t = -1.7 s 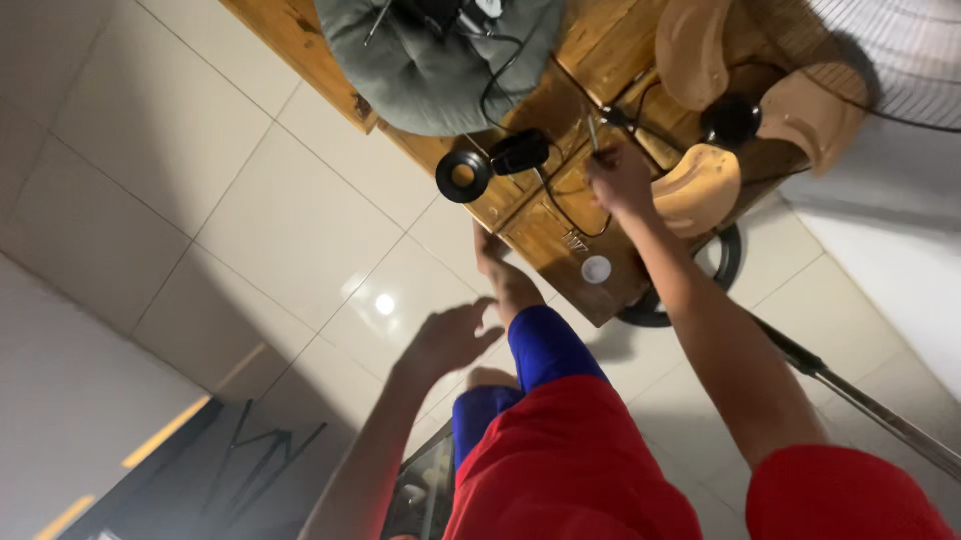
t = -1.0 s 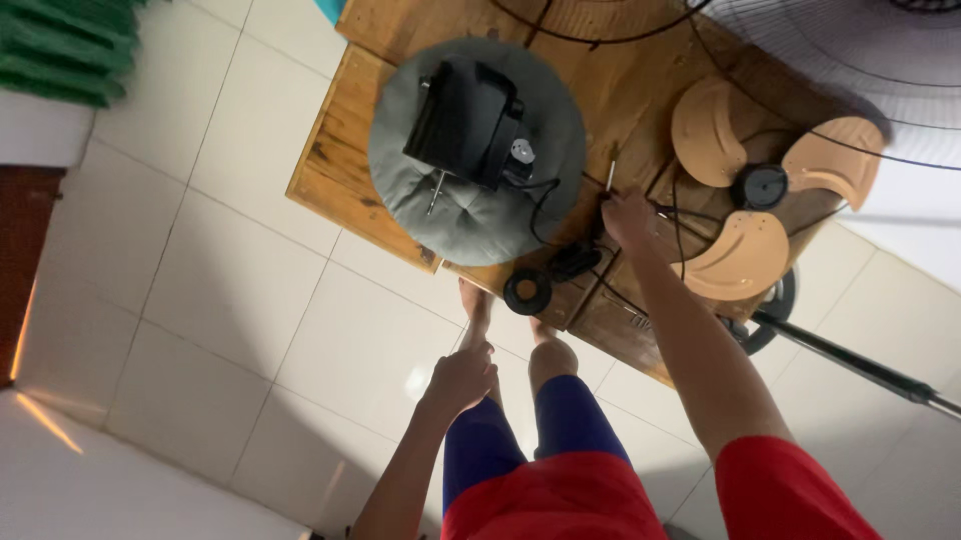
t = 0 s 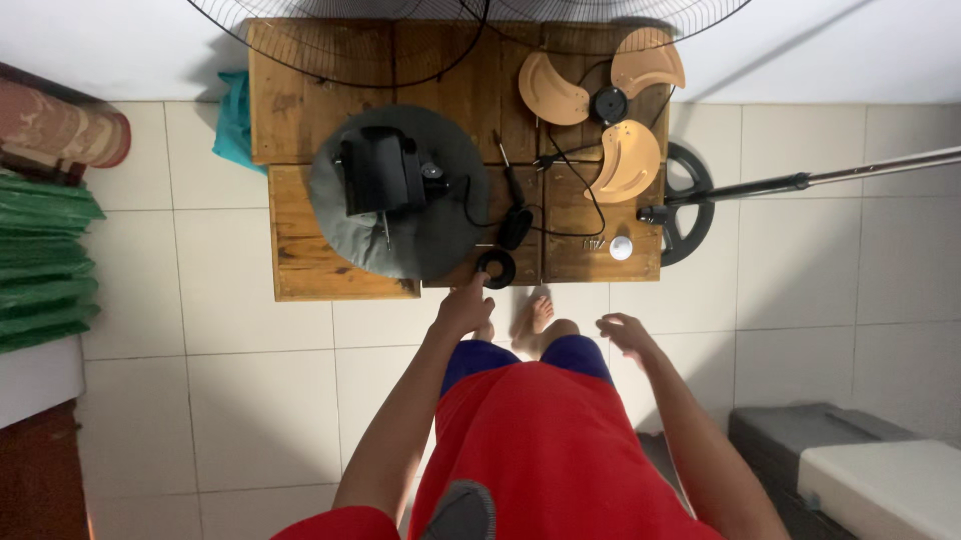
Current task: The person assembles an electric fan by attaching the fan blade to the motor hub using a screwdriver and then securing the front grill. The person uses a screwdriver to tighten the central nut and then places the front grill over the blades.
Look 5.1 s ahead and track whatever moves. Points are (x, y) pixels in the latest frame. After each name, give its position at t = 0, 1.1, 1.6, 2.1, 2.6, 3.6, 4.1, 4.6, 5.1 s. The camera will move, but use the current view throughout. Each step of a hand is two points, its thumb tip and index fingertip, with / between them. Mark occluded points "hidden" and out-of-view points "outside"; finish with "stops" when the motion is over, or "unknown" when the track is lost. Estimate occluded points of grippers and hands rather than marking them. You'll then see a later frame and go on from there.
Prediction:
black ring-shaped base cover: (494, 268) (494, 268) (494, 268) (494, 268) (494, 268) (678, 256) (879, 211) (958, 131) (940, 124)
left hand: (490, 302)/(484, 278) (510, 356)/(501, 349) (521, 360)/(511, 354) (522, 384)/(513, 378) (508, 388)/(501, 383) (678, 235)/(679, 242) (862, 198)/(861, 204) (841, 199)/(844, 200) (830, 188)/(833, 188)
right hand: (600, 323)/(601, 321) (610, 271)/(623, 254) (600, 260)/(597, 253) (573, 269)/(572, 248) (505, 277)/(511, 273) (695, 287)/(732, 261) (887, 231)/outside outside outside

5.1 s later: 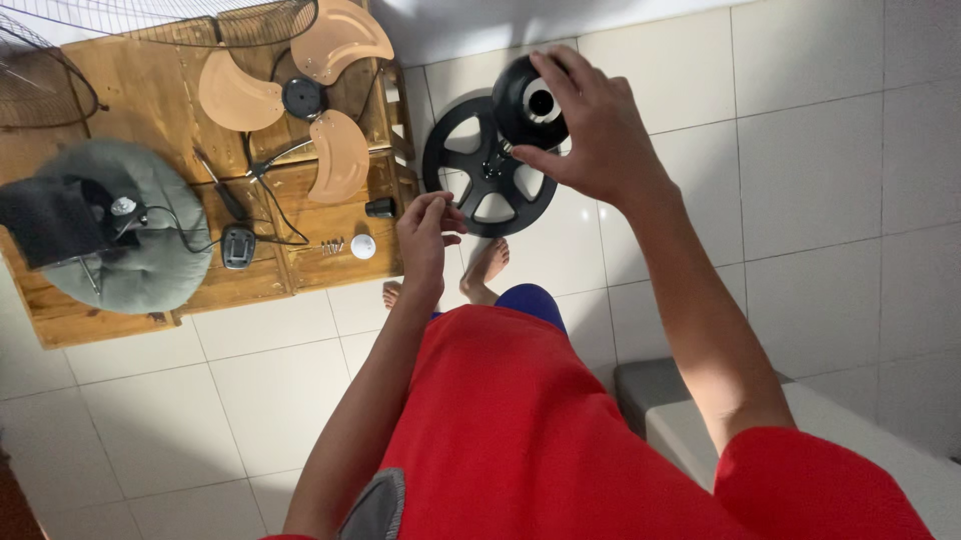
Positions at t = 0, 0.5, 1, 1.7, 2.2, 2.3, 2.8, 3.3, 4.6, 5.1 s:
black ring-shaped base cover: (535, 102) (571, 133) (613, 223) (650, 213) (506, 211) (497, 208) (476, 195) stops
left hand: (438, 201)/(451, 198) (429, 206)/(442, 202) (488, 175)/(499, 172) (546, 219)/(547, 179) (436, 196)/(443, 180) (427, 199)/(433, 185) (438, 226)/(440, 213) (444, 225)/(446, 213) (469, 248)/(465, 248) (439, 287)/(438, 278)
right hand: (517, 162)/(540, 57) (541, 191)/(564, 94) (590, 262)/(614, 184) (629, 254)/(654, 178) (510, 262)/(512, 171) (503, 259)/(494, 172) (565, 209)/(566, 147) (577, 212)/(576, 170) (540, 257)/(537, 247) (475, 343)/(453, 307)

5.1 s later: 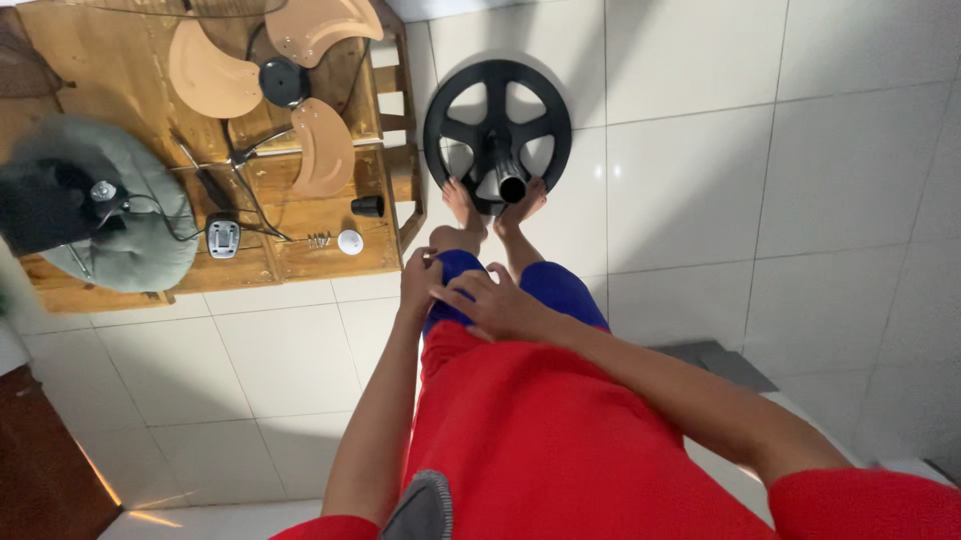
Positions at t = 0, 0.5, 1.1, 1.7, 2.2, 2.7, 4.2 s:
black pole locking collar: (366, 207) (366, 207) (366, 207) (362, 216) (350, 269) (410, 241) (449, 159)
left hand: (435, 264)/(435, 253) (366, 345)/(359, 329) (295, 469)/(293, 458) (229, 433)/(237, 416) (226, 381)/(235, 366) (257, 347)/(265, 333) (329, 205)/(338, 201)
right hand: (463, 333)/(442, 296) (468, 331)/(466, 307) (354, 310)/(354, 290) (349, 250)/(337, 216) (298, 299)/(314, 273) (347, 278)/(359, 254) (435, 199)/(441, 132)

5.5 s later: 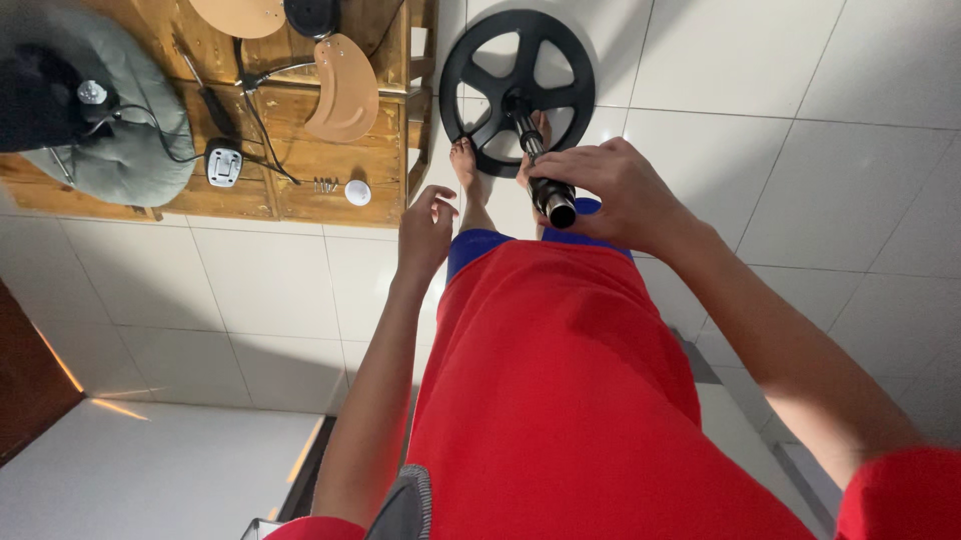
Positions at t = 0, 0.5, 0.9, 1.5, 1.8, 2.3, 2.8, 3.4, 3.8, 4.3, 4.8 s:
black pole locking collar: (551, 192) (553, 156) (551, 154) (543, 158) (543, 158) (543, 158) (545, 145) (536, 139) (545, 136) (555, 136) (547, 147)
left hand: (444, 205)/(452, 197) (449, 215)/(457, 206) (463, 219)/(470, 211) (521, 153)/(534, 176) (516, 138)/(528, 136) (508, 161)/(514, 156) (518, 154)/(527, 155) (522, 157)/(536, 167) (516, 171)/(502, 165) (514, 171)/(507, 163) (515, 166)/(511, 159)
right hand: (550, 221)/(539, 180) (557, 187)/(544, 118) (550, 177)/(561, 139) (570, 169)/(566, 163) (563, 141)/(565, 150) (562, 134)/(567, 154) (547, 132)/(563, 152) (525, 137)/(533, 149) (535, 139)/(547, 138) (540, 151)/(567, 125) (531, 152)/(539, 149)

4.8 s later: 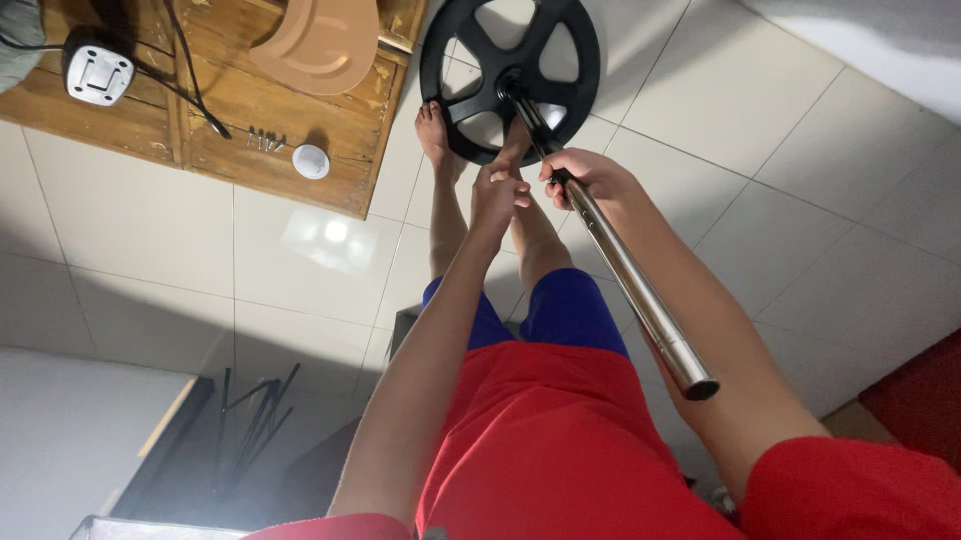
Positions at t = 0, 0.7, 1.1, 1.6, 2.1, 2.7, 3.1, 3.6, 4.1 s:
black pole locking collar: (565, 179) (564, 158) (568, 154) (574, 162) (564, 161) stops
left hand: (514, 183)/(508, 165) (656, 258)/(631, 254) (655, 243)/(647, 250) (652, 258)/(649, 260) (661, 272)/(647, 279) (651, 268)/(638, 276) (656, 261)/(634, 279) (658, 273)/(637, 284) (666, 277)/(650, 287)
right hand: (540, 173)/(550, 173) (549, 144)/(557, 159) (547, 148)/(559, 156) (588, 139)/(562, 158) (540, 157)/(552, 161) (545, 147)/(570, 146) (571, 143)/(579, 145) (566, 144)/(539, 167) (564, 154)/(558, 171)

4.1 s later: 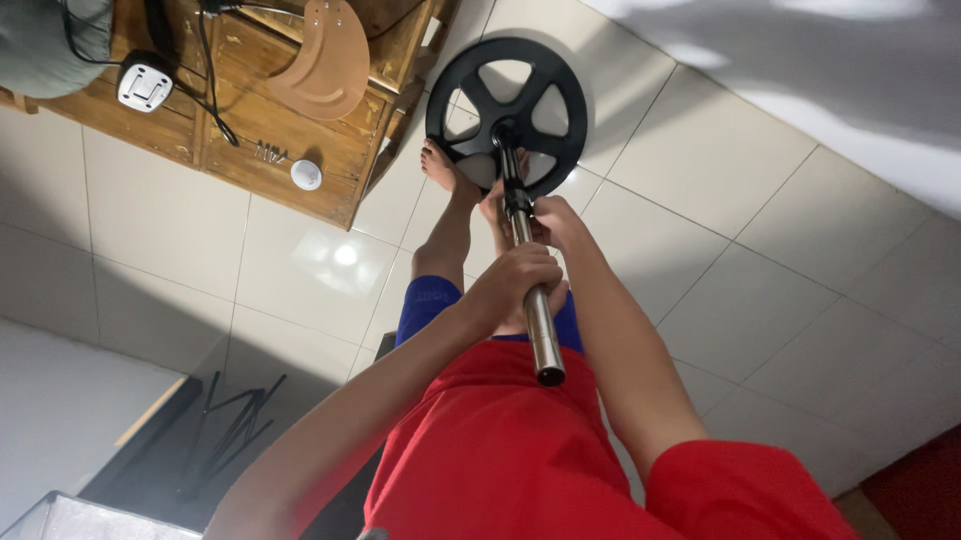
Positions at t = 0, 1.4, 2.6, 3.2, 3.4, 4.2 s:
black pole locking collar: (517, 204) (533, 198) (545, 216) (567, 173) stops
left hand: (556, 294)/(539, 299) (578, 303)/(561, 305) (583, 321)/(573, 317) (538, 343)/(531, 287) (433, 373)/(435, 337) (87, 382)/(101, 364)
right hand: (515, 195)/(511, 209) (514, 193)/(524, 198) (516, 218)/(526, 219) (554, 228)/(550, 241) (557, 274)/(554, 274) (206, 250)/(214, 251)

